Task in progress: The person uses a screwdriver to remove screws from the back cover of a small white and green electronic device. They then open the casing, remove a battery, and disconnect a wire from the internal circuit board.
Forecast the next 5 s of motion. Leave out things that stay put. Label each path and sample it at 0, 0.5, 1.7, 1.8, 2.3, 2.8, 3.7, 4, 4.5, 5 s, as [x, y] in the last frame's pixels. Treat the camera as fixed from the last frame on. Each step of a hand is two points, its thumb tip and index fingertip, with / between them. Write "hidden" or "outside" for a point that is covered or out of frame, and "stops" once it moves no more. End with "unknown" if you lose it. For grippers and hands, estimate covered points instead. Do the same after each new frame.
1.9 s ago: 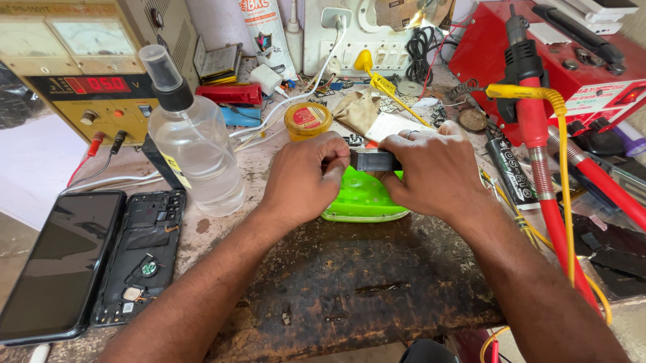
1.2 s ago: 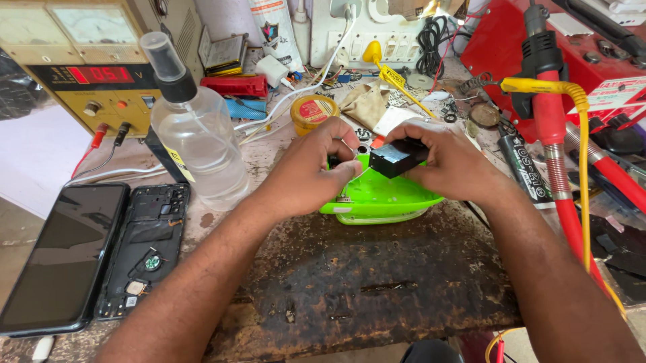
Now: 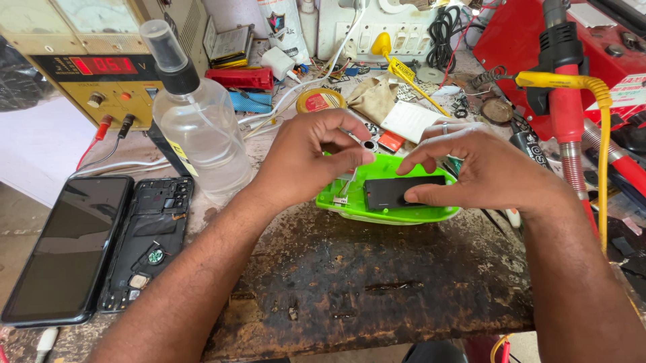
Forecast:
green plastic device casing: [389, 192] [389, 192] [384, 191] [384, 191] [399, 194] [395, 201] [401, 196] [401, 196] [401, 196] [372, 197]
small green circuit board with wires: hidden [347, 173] [347, 172] [347, 172] [358, 167] [359, 161] [360, 155] [360, 145] [358, 139] [360, 150]
left hand: [362, 159]/[361, 141] [348, 160]/[345, 151] [348, 131]/[336, 163] [348, 131]/[336, 162] [345, 121]/[352, 141] [342, 127]/[341, 140] [365, 133]/[367, 134] [357, 180]/[371, 120] [359, 153]/[369, 127] [360, 138]/[352, 146]
right hand: [411, 201]/[405, 175] [398, 185]/[399, 174] [389, 170]/[398, 167] [389, 170]/[398, 166] [360, 164]/[362, 154] [365, 158]/[361, 143] [369, 149]/[373, 136] [368, 143]/[379, 134] [380, 164]/[385, 155] [349, 184]/[371, 169]

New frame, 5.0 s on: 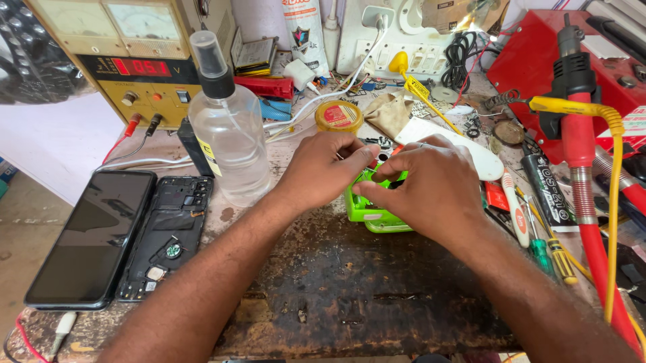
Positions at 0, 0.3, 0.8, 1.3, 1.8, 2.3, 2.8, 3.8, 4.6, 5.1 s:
green plastic device casing: [382, 208] [381, 204] [392, 220] stops
black rectangular battery: [427, 210] [427, 210] [427, 210] [427, 210] [422, 183] [424, 186] [426, 165] [391, 173] stops
small green circuit board with wires: [371, 161] [375, 159] [371, 148] [372, 151] [368, 159] [361, 170] [357, 171] [356, 177] hidden hidden
left hand: [374, 150]/[364, 157] [376, 151]/[357, 157] [366, 166]/[382, 141] [362, 162]/[369, 147] [360, 163]/[385, 129] [373, 187]/[369, 164] [374, 181]/[373, 181] [378, 183]/[374, 180] [358, 198]/[351, 198] [360, 200]/[353, 200]
right hand: [360, 194]/[382, 181] [376, 186]/[384, 176] [389, 159]/[390, 163] [393, 166]/[392, 157] [412, 197]/[407, 166] [427, 203]/[404, 165] [421, 182]/[399, 153] [423, 171]/[405, 133] [531, 94]/[547, 88] [491, 138]/[543, 132]

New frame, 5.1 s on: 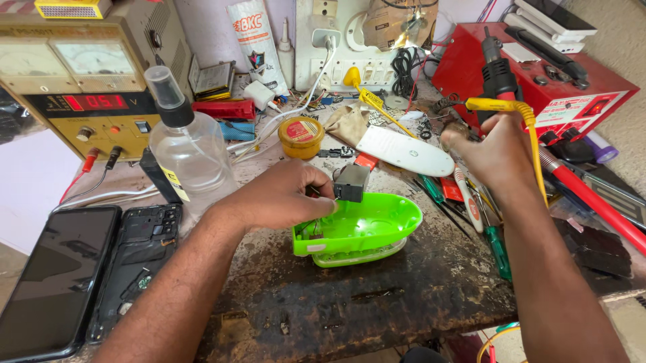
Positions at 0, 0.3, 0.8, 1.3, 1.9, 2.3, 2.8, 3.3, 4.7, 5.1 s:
white plastic back cover: [406, 151] [400, 149] [367, 130] stops
yellow soldering iron: [492, 104] [492, 104] [492, 104] [493, 101] [530, 103] [489, 126] [522, 193] [499, 198] [576, 120] [546, 92]
left hand: [331, 209]/[325, 210] [329, 207]/[327, 210] [331, 202]/[332, 205] [338, 194]/[335, 196] [336, 195]/[332, 198] [336, 195]/[332, 197] [337, 193]/[332, 196] [338, 192]/[333, 193] [341, 201]/[338, 202] [343, 203]/[345, 204]
right hand: [444, 138]/[487, 128] [409, 177]/[428, 153] [395, 127]/[413, 113] [466, 104]/[496, 110] [506, 102]/[504, 110] [463, 125]/[464, 135] [512, 193]/[515, 168] [481, 198]/[486, 172] [569, 105]/[569, 111] [524, 85]/[527, 87]

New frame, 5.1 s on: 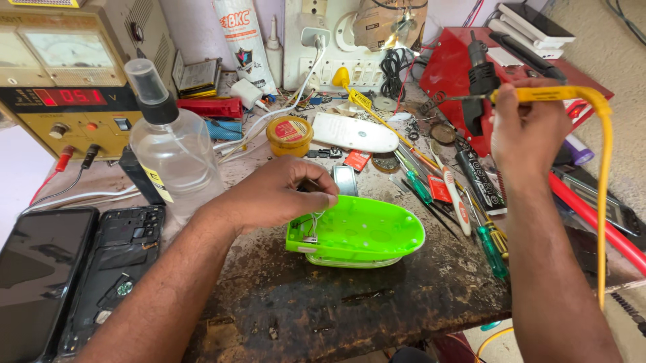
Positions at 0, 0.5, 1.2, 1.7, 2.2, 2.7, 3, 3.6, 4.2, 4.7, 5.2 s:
yellow soldering iron: [530, 95] [476, 112] stops
left hand: [332, 204]/[333, 204] [327, 206]/[340, 198] [321, 197]/[319, 186] [327, 200]/[320, 187] [331, 201]/[319, 185] [330, 192]/[319, 176] [331, 191]/[326, 176] [328, 177]/[324, 172] [328, 169]/[325, 164] [328, 171]/[326, 162] [332, 175]/[331, 156]
right hand: [507, 89]/[510, 90] [439, 130]/[472, 112] [348, 210]/[357, 200] [331, 222]/[345, 203] [329, 207]/[345, 172] [327, 207]/[346, 168] [332, 199]/[347, 165] [341, 199]/[348, 167] [358, 214]/[353, 206] [367, 212]/[360, 205] [345, 201]/[340, 186]

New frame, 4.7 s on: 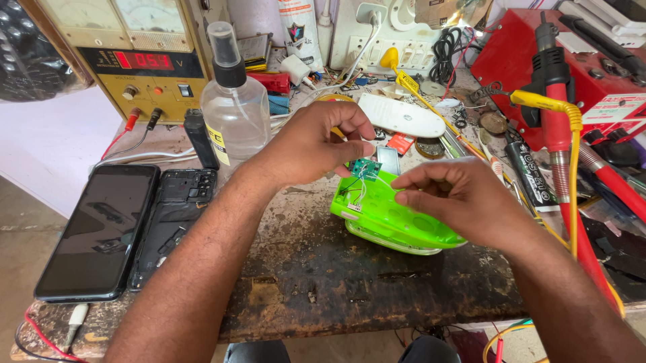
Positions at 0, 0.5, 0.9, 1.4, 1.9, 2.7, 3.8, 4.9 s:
left hand: [370, 152]/[368, 143] [373, 157]/[374, 137] [370, 154]/[381, 144] [368, 170]/[389, 134] [354, 189]/[379, 158] [363, 174]/[373, 145] [346, 180]/[370, 157] [345, 183]/[373, 150]
right hand: [404, 196]/[397, 190] [383, 184]/[379, 168] [383, 173]/[379, 168] [382, 181]/[385, 160] [382, 175]/[379, 166] [387, 180]/[385, 154] [391, 190]/[390, 163] [374, 193]/[381, 173]

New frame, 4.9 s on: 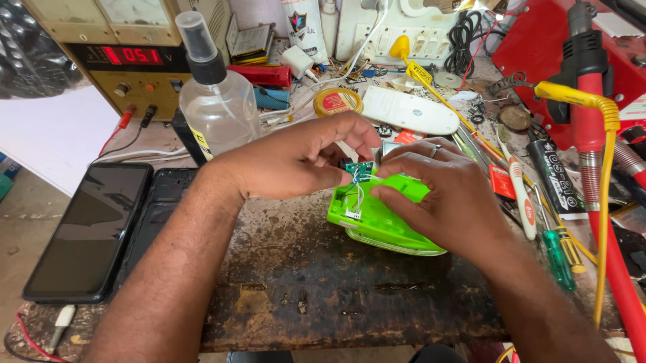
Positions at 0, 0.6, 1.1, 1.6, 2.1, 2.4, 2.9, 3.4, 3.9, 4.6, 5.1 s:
small green circuit board with wires: [359, 171] [365, 171] [364, 169] [367, 171] [369, 172] [369, 172] [370, 173] [376, 177] [376, 177] [375, 180] [362, 187]
left hand: [347, 183]/[377, 148] [348, 177]/[379, 158] [352, 174]/[386, 161] [357, 176]/[391, 162] [355, 177]/[389, 164] [353, 177]/[387, 163] [349, 174]/[389, 140] [359, 179]/[392, 139] [360, 184]/[399, 138] [364, 178]/[392, 153] [353, 182]/[382, 166]
right hand: [378, 194]/[385, 173] [381, 189]/[385, 182] [382, 201]/[384, 187] [392, 198]/[393, 187] [390, 197]/[392, 187] [389, 197]/[393, 189] [392, 192]/[395, 186] [397, 182]/[394, 171] [396, 183]/[394, 170] [401, 177]/[401, 166] [553, 96]/[556, 98]

